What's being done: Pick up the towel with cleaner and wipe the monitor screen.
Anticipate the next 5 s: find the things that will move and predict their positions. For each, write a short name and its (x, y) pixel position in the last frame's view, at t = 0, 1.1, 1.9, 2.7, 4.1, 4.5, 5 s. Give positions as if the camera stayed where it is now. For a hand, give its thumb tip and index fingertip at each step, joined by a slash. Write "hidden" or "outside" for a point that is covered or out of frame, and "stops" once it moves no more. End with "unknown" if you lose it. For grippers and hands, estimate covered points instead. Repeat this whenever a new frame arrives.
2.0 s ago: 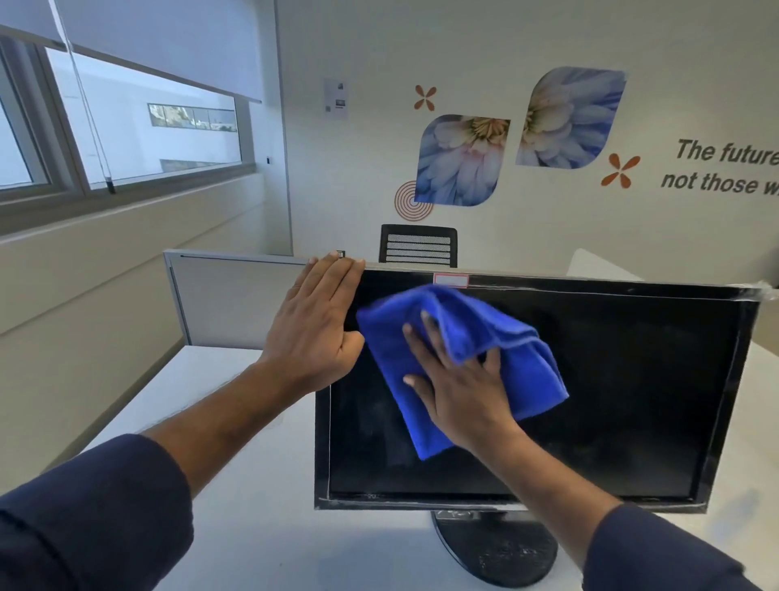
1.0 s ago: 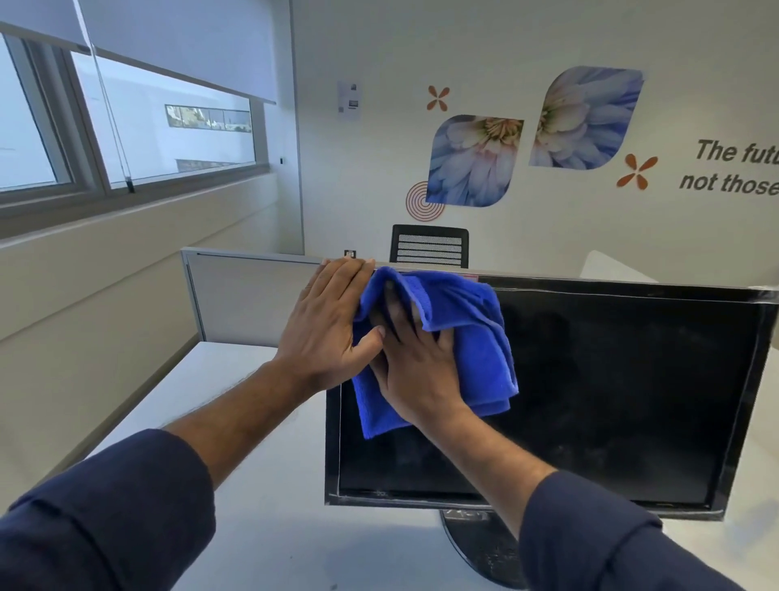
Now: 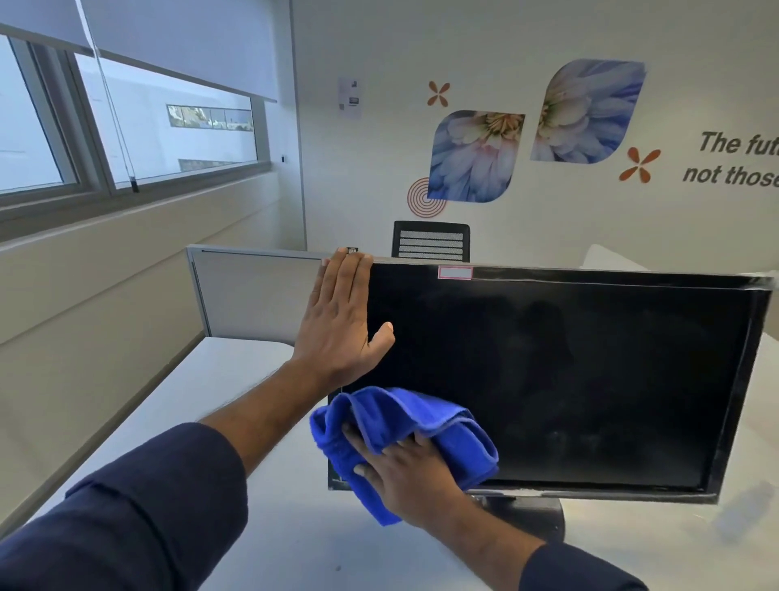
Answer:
blue microfiber towel: (404, 441) (408, 472) (442, 408) (482, 455) (647, 371) (583, 342) (686, 363)
left hand: (386, 320)/(364, 256) (387, 323)/(360, 256) (388, 317)/(361, 257) (399, 315)/(364, 254) (527, 316)/(512, 244) (526, 326)/(507, 248) (535, 322)/(507, 256)
right hand: (363, 475)/(353, 431) (364, 531)/(385, 522) (400, 431)/(392, 389) (449, 483)/(448, 468) (600, 360)/(643, 321) (513, 331)/(534, 291) (628, 338)/(667, 306)

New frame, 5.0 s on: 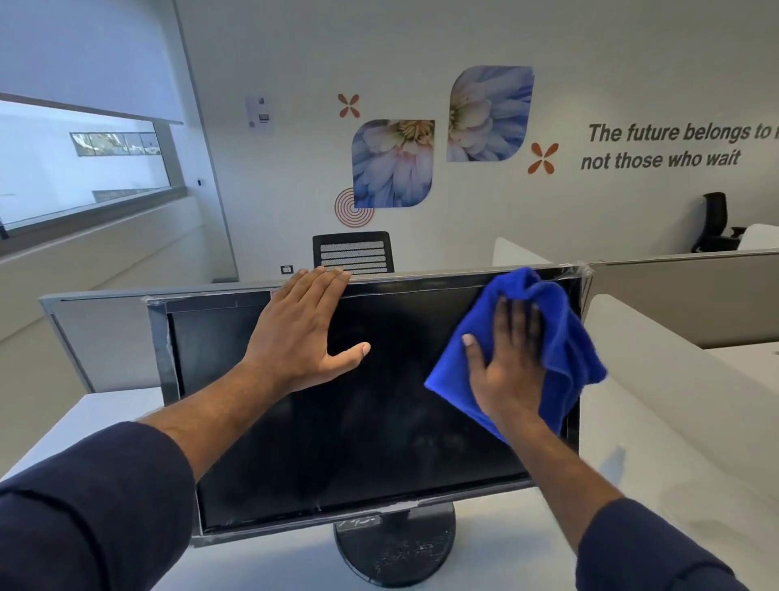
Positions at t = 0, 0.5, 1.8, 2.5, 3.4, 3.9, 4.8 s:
blue microfiber towel: (520, 353) (444, 348) (537, 391) (556, 389) (497, 373) (503, 471) (527, 482)
left hand: (367, 339)/(342, 274) (363, 343)/(340, 280) (471, 331)/(466, 259) (479, 330)/(468, 264) (470, 318)/(456, 263) stops
right hand: (469, 338)/(502, 301) (371, 350)/(405, 301) (481, 390)/(514, 350) (504, 369)/(548, 337) (441, 351)/(487, 322) (453, 465)/(490, 426) (494, 454)/(536, 442)

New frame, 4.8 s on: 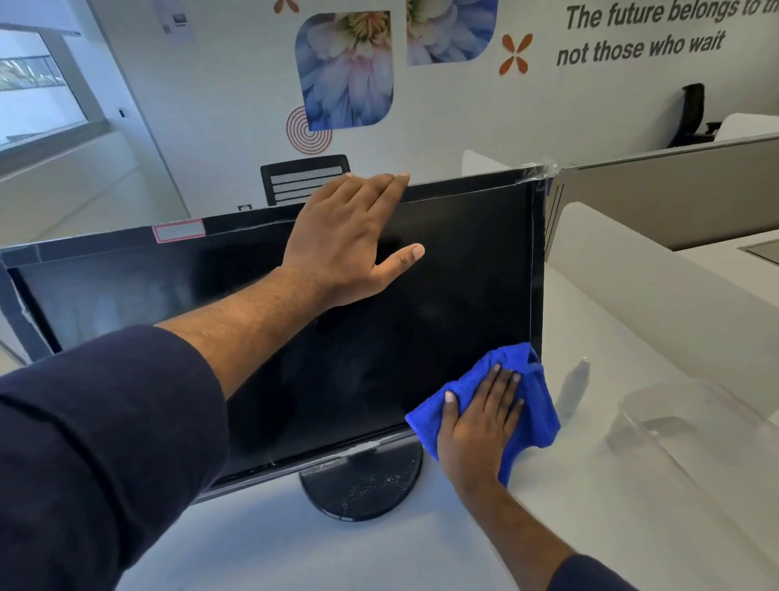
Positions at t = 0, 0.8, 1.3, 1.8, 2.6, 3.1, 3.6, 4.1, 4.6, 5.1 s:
blue microfiber towel: (489, 408) (404, 362) (410, 363) (334, 374) (424, 436) (317, 488) (311, 500) (212, 510) (221, 521) (227, 522)
left hand: (419, 241)/(397, 171) (411, 238)/(390, 170) (413, 235)/(394, 171) (415, 237)/(392, 172) (224, 288)/(200, 199) (219, 302)/(179, 209) (227, 308)/(180, 209) (227, 306)/(182, 207) (229, 309)/(179, 213) (192, 364)/(151, 280)
right hand: (454, 385)/(499, 368) (339, 349)/(392, 305) (350, 365)/(385, 311) (250, 384)/(265, 334) (388, 435)/(397, 402) (263, 498)/(265, 465) (276, 500)/(280, 461) (170, 502)/(164, 462) (179, 542)/(158, 503) (193, 544)/(177, 499)

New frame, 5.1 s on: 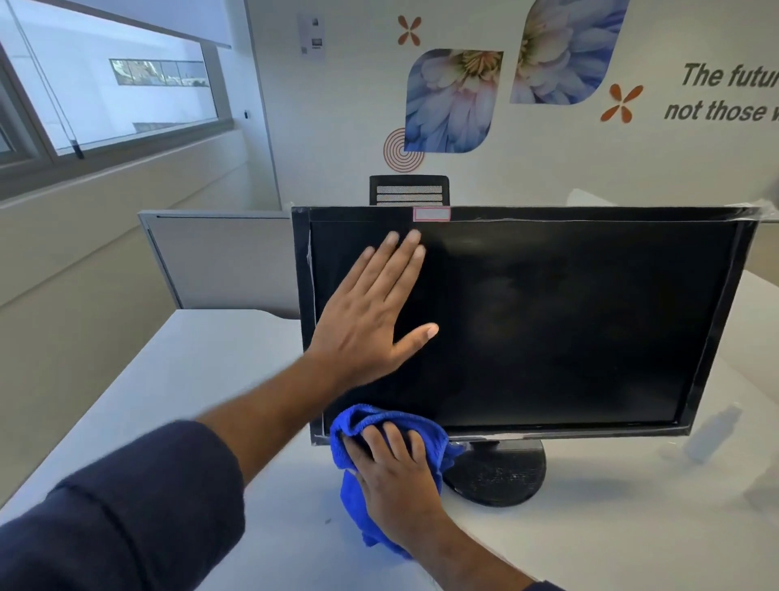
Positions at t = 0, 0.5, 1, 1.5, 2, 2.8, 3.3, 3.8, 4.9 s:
blue microfiber towel: (389, 469) (402, 472) (386, 470) (423, 478) (387, 461) (448, 482) (373, 473) (421, 483) (598, 485)
left hand: (432, 320)/(414, 247) (309, 437)/(318, 413) (307, 440)/(320, 419) (298, 410)/(308, 381) (314, 434)/(307, 379) (396, 244)/(378, 194) (411, 261)/(375, 203) (409, 265)/(371, 200) (418, 267)/(375, 195)
right hand: (359, 480)/(352, 438) (379, 466)/(368, 436) (362, 474)/(345, 440) (403, 466)/(392, 438) (354, 469)/(336, 434) (454, 464)/(444, 434) (343, 472)/(333, 439) (415, 472)/(397, 435) (631, 442)/(631, 417)

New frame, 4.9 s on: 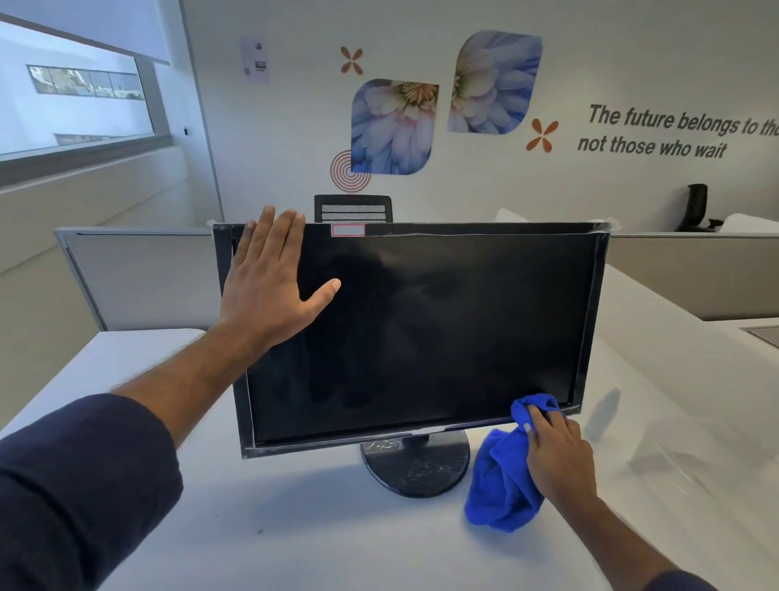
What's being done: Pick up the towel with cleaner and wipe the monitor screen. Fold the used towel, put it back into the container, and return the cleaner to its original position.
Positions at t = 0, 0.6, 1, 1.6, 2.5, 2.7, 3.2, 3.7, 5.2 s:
blue microfiber towel: (509, 465) (560, 460) (573, 454) (577, 467) (571, 451) (562, 502) (550, 531) (543, 532) (713, 487)
left hand: (335, 276)/(294, 212) (403, 315)/(370, 264) (590, 445)/(531, 409) (528, 396)/(548, 400) (480, 425)/(500, 418) (478, 503)/(498, 496) (471, 503)/(479, 499) (490, 517)/(452, 507) (684, 481)/(626, 455)
right hand: (533, 424)/(534, 403) (584, 412)/(583, 405) (607, 415)/(582, 403) (591, 481)/(615, 447) (600, 450)/(610, 443) (605, 530)/(615, 517) (588, 512)/(598, 523) (580, 501)/(577, 467) (697, 441)/(679, 436)

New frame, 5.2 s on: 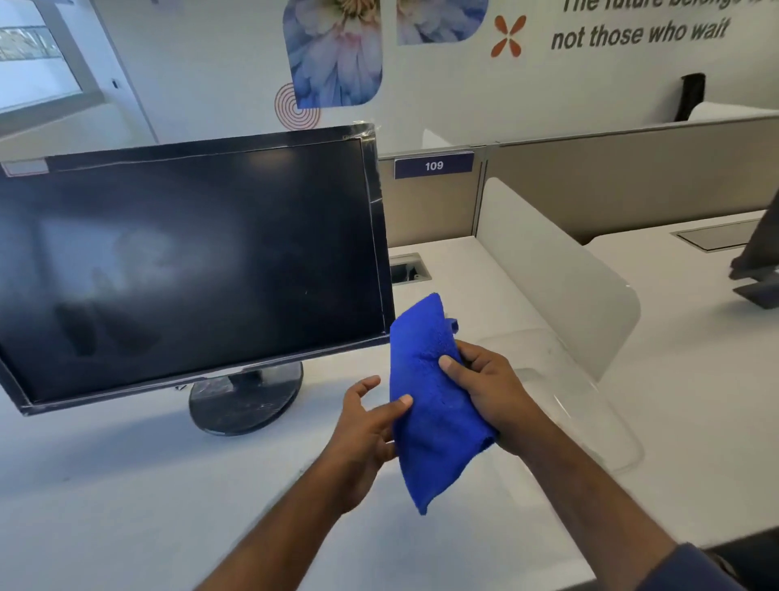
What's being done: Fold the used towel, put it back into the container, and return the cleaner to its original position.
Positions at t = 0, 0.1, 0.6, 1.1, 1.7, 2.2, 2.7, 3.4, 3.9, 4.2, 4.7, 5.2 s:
blue microfiber towel: (436, 402) (449, 402) (511, 356) (559, 382) (540, 422) (527, 420) stops
small white spray bottle: (441, 335) (441, 335) (441, 335) (441, 335) (441, 335) (441, 335) (441, 335) (431, 330) (392, 381) (377, 413) (335, 410) (329, 426)
small clear bottle cap: (414, 357) (414, 357) (414, 357) (414, 357) (414, 357) (414, 357) (414, 357) (382, 383) (326, 380) (308, 370) (298, 378) (303, 401)
left hand: (415, 398)/(389, 377) (431, 395)/(410, 368) (488, 378)/(476, 324) (525, 391)/(516, 354) (532, 413)/(513, 387) (459, 352)/(454, 344) (420, 364)/(404, 337) (391, 371)/(384, 364) (316, 375)/(315, 361) (296, 370)/(294, 360) (291, 378)/(293, 367) (299, 401)/(300, 391)
right hand: (441, 357)/(429, 354) (456, 357)/(441, 356) (520, 355)/(511, 323) (564, 389)/(537, 347) (550, 464)/(551, 425) (530, 424)/(535, 397) (439, 332)/(445, 287) (431, 322)/(441, 313) (385, 348)/(385, 329) (356, 376)/(356, 372) (316, 407)/(315, 408) (311, 410)/(309, 433)

